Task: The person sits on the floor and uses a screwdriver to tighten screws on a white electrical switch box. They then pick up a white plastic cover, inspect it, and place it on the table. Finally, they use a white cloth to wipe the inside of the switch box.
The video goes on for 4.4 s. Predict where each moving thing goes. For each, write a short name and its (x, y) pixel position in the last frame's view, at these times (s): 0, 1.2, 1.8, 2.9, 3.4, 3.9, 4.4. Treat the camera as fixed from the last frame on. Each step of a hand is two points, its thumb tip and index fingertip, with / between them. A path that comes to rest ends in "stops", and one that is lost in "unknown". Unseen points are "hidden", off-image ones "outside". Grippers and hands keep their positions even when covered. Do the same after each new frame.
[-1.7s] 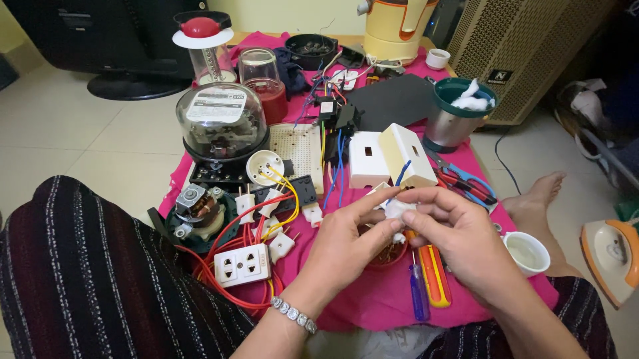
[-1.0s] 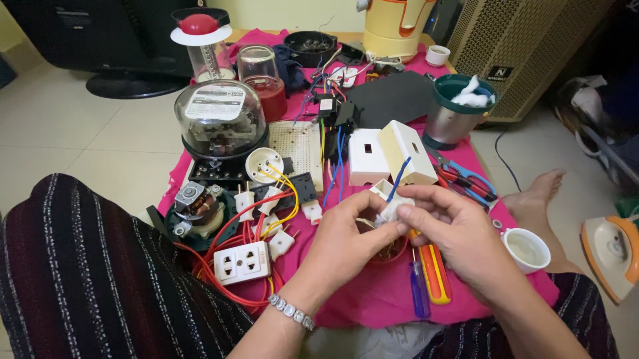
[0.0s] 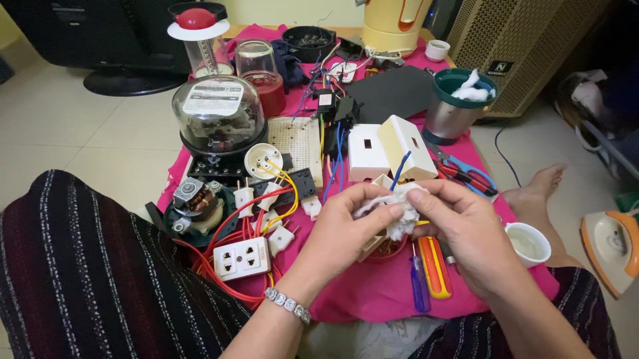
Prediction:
small white cloth wad: (399, 206) (400, 200) (392, 186) (391, 192) (390, 194) (395, 192) (401, 198)
left hand: (394, 213)/(392, 201) (382, 200)/(387, 202) (378, 199)/(382, 193) (375, 198)/(367, 196) (373, 193)/(377, 176) (387, 203)/(385, 183) (384, 207)/(376, 195)
right hand: (419, 196)/(407, 192) (410, 203)/(403, 181) (403, 198)/(392, 199) (407, 205)/(402, 195) (403, 204)/(404, 181) (410, 199)/(397, 191) (411, 207)/(395, 202)

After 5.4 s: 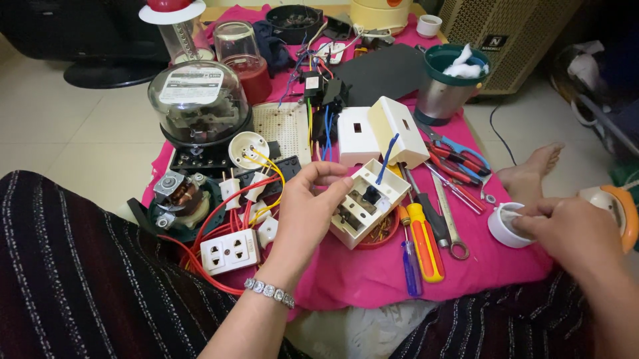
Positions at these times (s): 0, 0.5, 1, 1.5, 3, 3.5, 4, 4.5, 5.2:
small white cloth wad: (515, 219) (531, 212) (513, 221) (532, 211) (522, 215) (522, 212) hidden hidden (538, 194)
right hand: (518, 225)/(529, 225) (541, 216)/(542, 214) (516, 227)/(523, 225) (540, 209)/(538, 209) (524, 207)/(536, 216) (529, 202)/(534, 215) (522, 209)/(534, 210) (532, 201)/(543, 219) (526, 191)/(546, 195)

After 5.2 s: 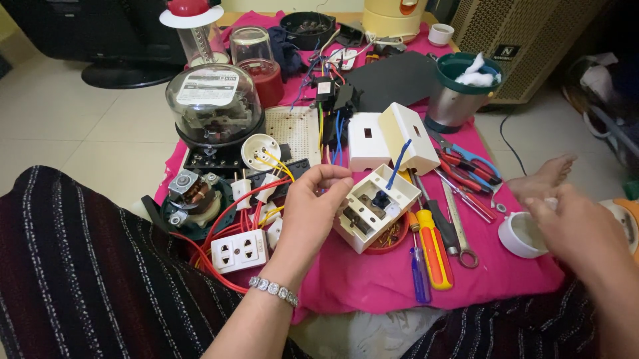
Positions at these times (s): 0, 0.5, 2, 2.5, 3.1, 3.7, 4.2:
small white cloth wad: (550, 204) hidden hidden hidden (511, 182) (428, 193) (419, 181)
left hand: (347, 184)/(350, 179) (346, 183)/(349, 178) (344, 182)/(345, 175) (346, 189)/(346, 179) (388, 235)/(363, 180) (393, 242)/(358, 173) (373, 235)/(345, 176)
right hand: (537, 200)/(558, 205) (524, 190)/(546, 222) (563, 165)/(549, 214) (557, 164)/(553, 212) (497, 188)/(510, 170) (436, 186)/(431, 176) (430, 187)/(428, 178)

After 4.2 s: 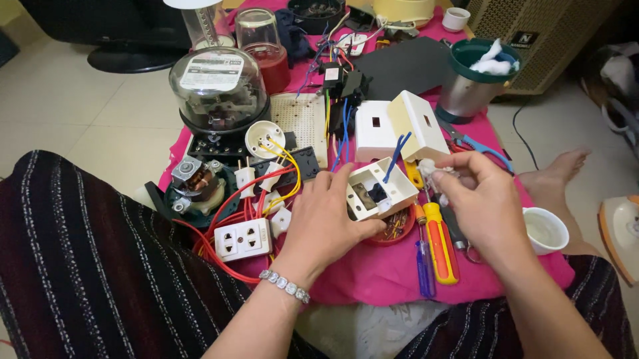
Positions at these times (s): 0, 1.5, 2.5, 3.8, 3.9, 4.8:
small white cloth wad: (429, 172) (397, 194) (400, 193) (361, 213) (351, 199) (359, 210)
left hand: (380, 226)/(352, 165) (373, 223)/(352, 171) (374, 228)/(353, 172) (360, 216)/(330, 183) (352, 209)/(337, 183) (359, 219)/(336, 177)
right hand: (441, 178)/(439, 169) (395, 199)/(394, 191) (395, 194)/(399, 189) (360, 218)/(356, 212) (350, 201)/(349, 203) (363, 218)/(355, 212)

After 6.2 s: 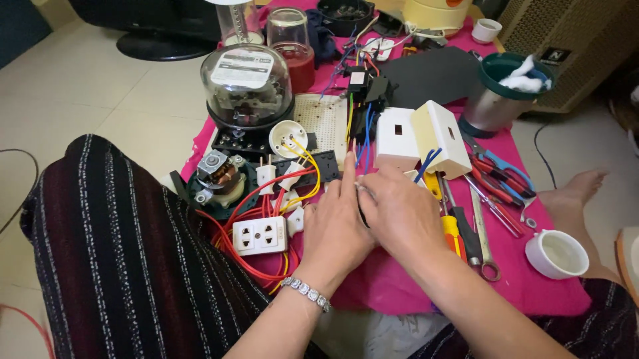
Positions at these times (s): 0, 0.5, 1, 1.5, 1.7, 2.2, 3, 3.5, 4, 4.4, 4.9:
small white cloth wad: (361, 186) (374, 192) (367, 193) (366, 195) (370, 203) (374, 211) hidden hidden (376, 209) hidden hidden
left hand: (379, 224)/(345, 156) (381, 233)/(346, 154) (377, 223)/(342, 155) (371, 212)/(345, 151) (372, 211)/(346, 151) (379, 218)/(350, 163) (382, 218)/(365, 185) (377, 216)/(362, 186) (381, 220)/(366, 181) (374, 208)/(363, 181) (382, 216)/(369, 188)
right hand: (364, 198)/(363, 191) (367, 192)/(370, 185) (359, 200)/(363, 188) (368, 198)/(369, 196) (372, 207)/(373, 207) (378, 214)/(378, 213) (365, 186)/(364, 184) (374, 203)/(375, 203) (380, 213)/(381, 215) (374, 204)/(375, 200) (372, 190)/(369, 186)

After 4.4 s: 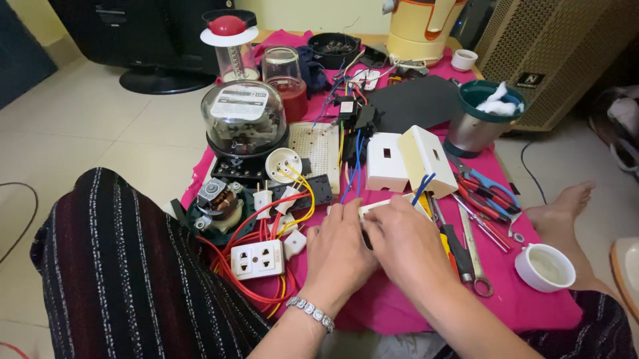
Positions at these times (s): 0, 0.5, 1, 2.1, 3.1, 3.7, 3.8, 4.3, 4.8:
small white cloth wad: hidden hidden hidden (375, 240) (378, 246) (446, 221) (449, 221) (444, 217) (409, 206)
white switch box with blue wires: (393, 214) (395, 215) (397, 215) (398, 220) (398, 219) (400, 234) (399, 234) (394, 226) (394, 228)
left hand: (370, 231)/(358, 206) (378, 239)/(365, 212) (377, 241)/(360, 205) (383, 250)/(360, 201) (383, 251)/(361, 201) (401, 272)/(365, 208) (402, 268)/(364, 205) (386, 260)/(370, 201) (380, 263)/(369, 198)
right hand: (369, 227)/(370, 224) (366, 214)/(364, 211) (372, 226)/(373, 227) (382, 244)/(381, 244) (382, 251)/(383, 250) (453, 224)/(452, 222) (457, 225)/(455, 221) (453, 220)/(449, 209) (417, 207)/(416, 200)

